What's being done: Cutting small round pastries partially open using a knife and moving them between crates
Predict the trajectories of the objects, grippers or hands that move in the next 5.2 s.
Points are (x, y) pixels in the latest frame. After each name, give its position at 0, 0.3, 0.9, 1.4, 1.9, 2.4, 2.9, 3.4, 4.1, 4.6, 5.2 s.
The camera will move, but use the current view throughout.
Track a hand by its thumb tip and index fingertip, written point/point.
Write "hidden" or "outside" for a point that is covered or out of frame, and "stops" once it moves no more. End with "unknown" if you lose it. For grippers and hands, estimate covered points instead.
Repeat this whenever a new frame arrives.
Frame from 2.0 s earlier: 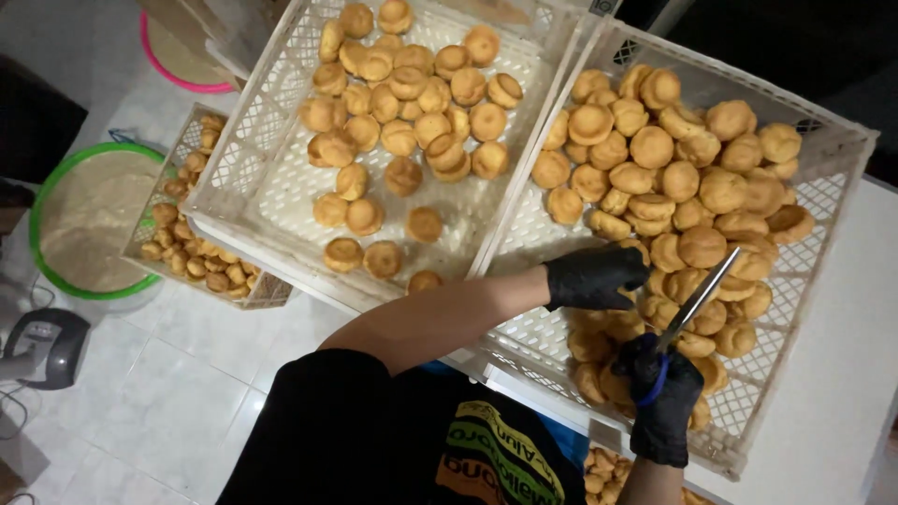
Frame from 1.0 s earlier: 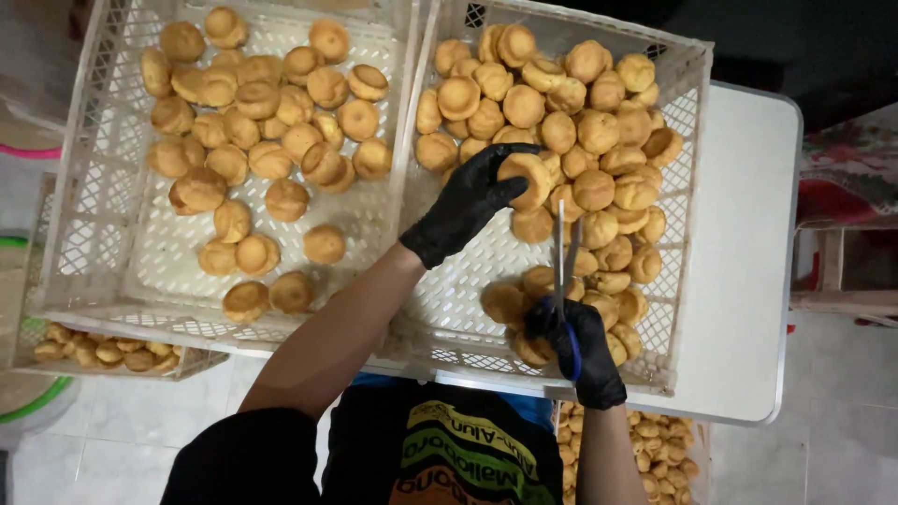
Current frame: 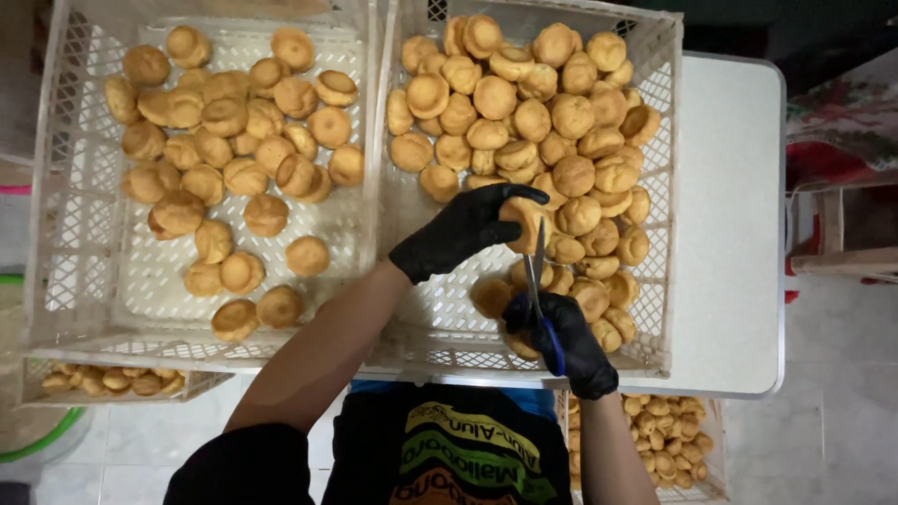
blue-handled scissors: (536, 302) (542, 300) (578, 272) (558, 268) (563, 266) (525, 295) (526, 295) (539, 296) (575, 273) (568, 270) (568, 266)
round golden pastry: (526, 224) (536, 243) (310, 109) (229, 47) stops
round golden pastry: (512, 216) (512, 216) (512, 216) (504, 239) (498, 176) (492, 172) (497, 177) (528, 223) (501, 189) (287, 121) (287, 121)
round golden pastry: (491, 296) (491, 296) (491, 296) (491, 296) (491, 296) (491, 296) (491, 296) (491, 296) (491, 296) (494, 296) (508, 174)
left hand: (535, 236)/(542, 194) (532, 248)/(540, 216) (505, 197)/(517, 171) (489, 247)/(511, 220) (502, 189)/(496, 146) (491, 159)/(483, 120) (496, 169)/(493, 127) (544, 242)/(547, 188) (527, 250)/(536, 192) (508, 311)/(529, 280) (493, 185)/(499, 145)
right hand: (513, 331)/(513, 326) (516, 328)/(514, 313) (539, 301)/(547, 305) (528, 312)/(539, 295) (532, 302)/(545, 285) (507, 334)/(507, 314) (512, 329)/(514, 325) (520, 320)/(519, 324) (524, 312)/(545, 313) (529, 304)/(541, 311) (532, 302)/(541, 306)

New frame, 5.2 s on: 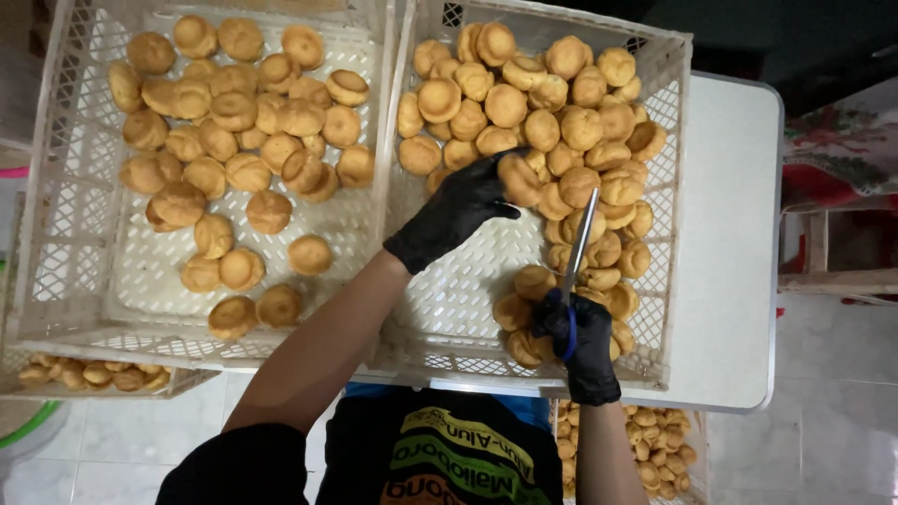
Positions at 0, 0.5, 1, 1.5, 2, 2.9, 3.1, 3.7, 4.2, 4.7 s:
blue-handled scissors: (572, 274) (537, 297) (537, 298) (543, 301) (546, 297) (595, 287) (593, 285) (590, 286) stops
round golden pastry: (519, 180) (507, 184) (516, 200) (534, 236) (533, 249) (351, 160) stops
round golden pastry: hidden hidden hidden hidden hidden (542, 286) (538, 283) (540, 283) (540, 281) (542, 266)
left hand: (505, 190)/(511, 151) (502, 179)/(499, 140) (517, 198)/(516, 158) (546, 250)/(549, 205) (543, 255)/(555, 214) (523, 315)/(549, 268) (528, 307)/(545, 267) (530, 302)/(557, 259) (528, 301)/(554, 263) (537, 297)/(540, 265)
right hand: (535, 308)/(544, 312) (521, 333)/(518, 322) (520, 333)/(521, 324) (526, 337)/(528, 299) (528, 335)/(535, 320) (539, 313)/(555, 316) (540, 311)/(553, 317) (542, 310)/(555, 314) (534, 310)/(549, 314) (543, 303)/(553, 317)

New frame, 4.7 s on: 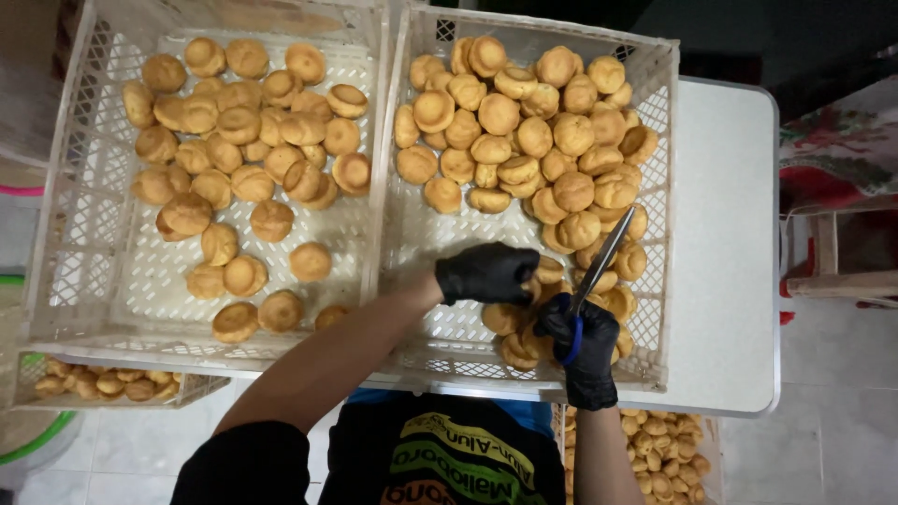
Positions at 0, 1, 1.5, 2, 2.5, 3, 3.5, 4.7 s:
blue-handled scissors: (588, 285) (529, 298) (537, 297) (541, 297) (578, 282) (588, 283) (582, 277) (529, 302)
round golden pastry: (542, 272) (507, 181) (526, 211) (543, 240) (395, 124) (368, 129) stops
round golden pastry: (501, 316) (501, 316) (501, 316) (501, 316) (501, 316) (504, 320) (502, 217) (507, 220)
left hand: (537, 303)/(540, 271) (519, 214)/(498, 146) (536, 243)/(530, 177) (555, 280)/(561, 198) (518, 252)/(513, 201) (529, 324)/(554, 277) (532, 229)/(531, 179) (523, 233)/(524, 189)
right hand: (543, 309)/(554, 323) (514, 331)/(512, 323) (519, 332)/(519, 328) (522, 331)/(524, 327) (533, 314)/(545, 320) (542, 303)/(550, 326) (543, 314)/(550, 314) (514, 343)/(517, 334)

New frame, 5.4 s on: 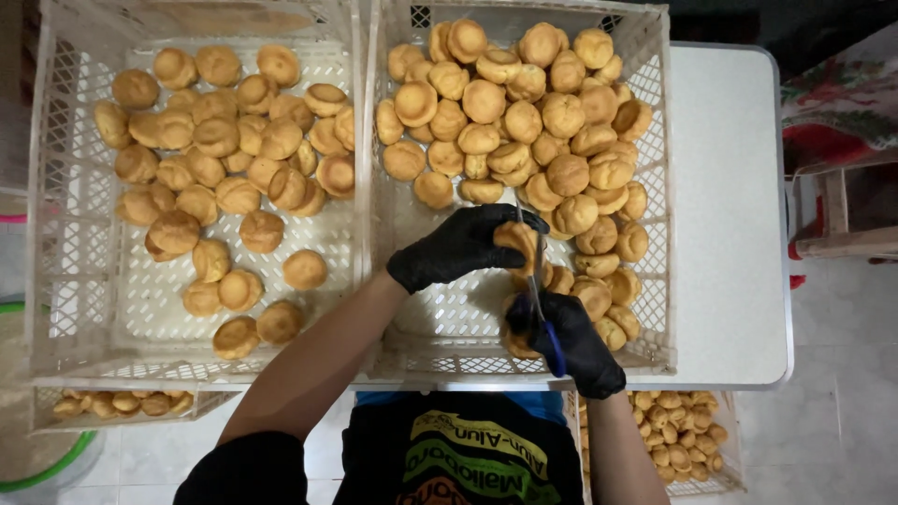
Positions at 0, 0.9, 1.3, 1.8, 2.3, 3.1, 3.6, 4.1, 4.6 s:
blue-handled scissors: (536, 292) (593, 270) (587, 271) (587, 267) (564, 272) (524, 288) (538, 293) (541, 292) (558, 281)
round golden pastry: (518, 247) (252, 92) stops
round golden pastry: (536, 275) (536, 275) (526, 281) (518, 283) (507, 189) (487, 175) (528, 219) (536, 243) (537, 258)
left hand: (527, 262)/(525, 228) (524, 302)/(545, 264) (530, 310)/(545, 258) (521, 298)/(541, 258) (519, 212)/(503, 149) (479, 166)/(473, 127) (540, 234)/(535, 186) (541, 252)/(546, 207) (524, 258)/(542, 218)
right hand: (521, 341)/(526, 330) (557, 297)/(565, 304) (545, 303)/(554, 308) (542, 300)/(551, 302) (533, 311)/(541, 303) (526, 316)/(534, 296) (523, 323)/(527, 295) (516, 332)/(514, 293) (536, 321)/(540, 302)

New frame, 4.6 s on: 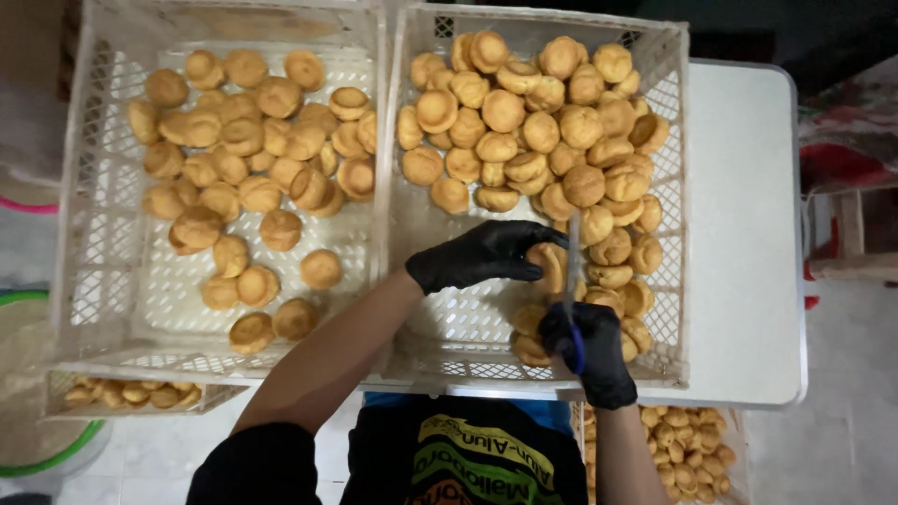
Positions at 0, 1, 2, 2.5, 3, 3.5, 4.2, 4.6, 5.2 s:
blue-handled scissors: (570, 292) (569, 298) (692, 331) (690, 329) (678, 319) (575, 295) (541, 309) (546, 317) (554, 315)
round golden pastry: (551, 268) (315, 88) stops
round golden pastry: hidden hidden hidden hidden (544, 276) (508, 188) (507, 202) (526, 238) (539, 265)
left hand: (539, 267)/(558, 228) (574, 274)/(580, 248) (517, 318)/(561, 301) (575, 360)/(621, 337) (558, 302)/(577, 258) (532, 215)/(519, 148) (519, 201)/(515, 161) (543, 248)/(554, 209) (565, 280)/(570, 251)
right hand: (546, 331)/(551, 313) (546, 319)/(563, 299) (646, 329)/(662, 335) (647, 329)/(665, 333) (635, 322)/(654, 323) (534, 321)/(540, 331) (529, 356)/(523, 347) (520, 359)/(522, 352) (525, 352)/(524, 339)

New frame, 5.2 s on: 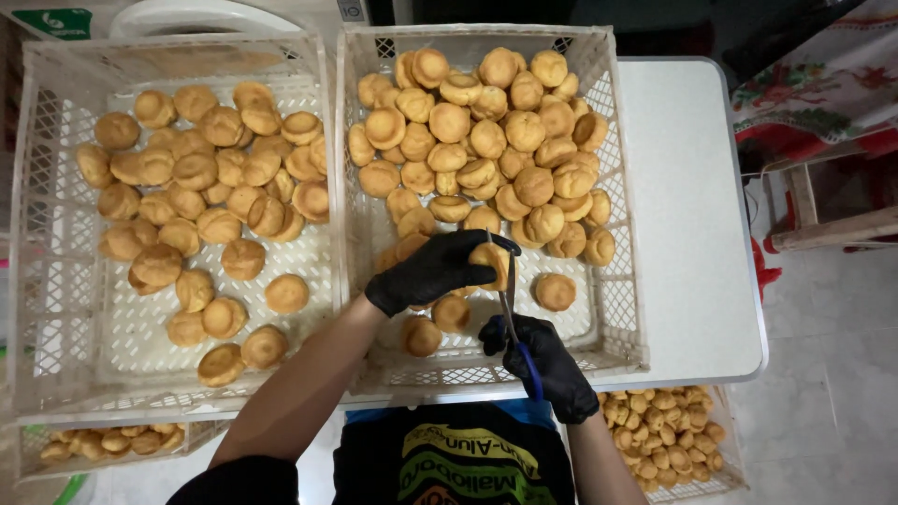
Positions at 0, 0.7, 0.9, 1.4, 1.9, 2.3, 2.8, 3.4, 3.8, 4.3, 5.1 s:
blue-handled scissors: (508, 311) (549, 299) (542, 297) (538, 304) (548, 321) (553, 317) (510, 307) stops
round golden pastry: (491, 265) (382, 165) (264, 150) (298, 99) stops
round golden pastry: (554, 290) (554, 290) (554, 290) (554, 290) (555, 288) (537, 286) (459, 210) (456, 208) (470, 234) (474, 240) (489, 271)
left hand: (508, 277)/(512, 249) (447, 209)/(439, 155) (474, 225)/(459, 189) (490, 265)/(488, 233) (573, 272)/(560, 281) (545, 293)/(550, 277) (474, 213)/(473, 172) (447, 202)/(441, 164) (485, 237)/(478, 196) (487, 244)/(484, 200) (505, 282)/(506, 242)
right hand: (483, 351)/(483, 339) (515, 332)/(517, 329) (510, 339)/(515, 331) (501, 351)/(513, 336) (505, 363)/(529, 341) (505, 352)/(524, 342) (489, 354)/(492, 333) (488, 357)/(489, 332) (483, 361)/(485, 332) (487, 361)/(485, 345) (484, 360)/(484, 337)

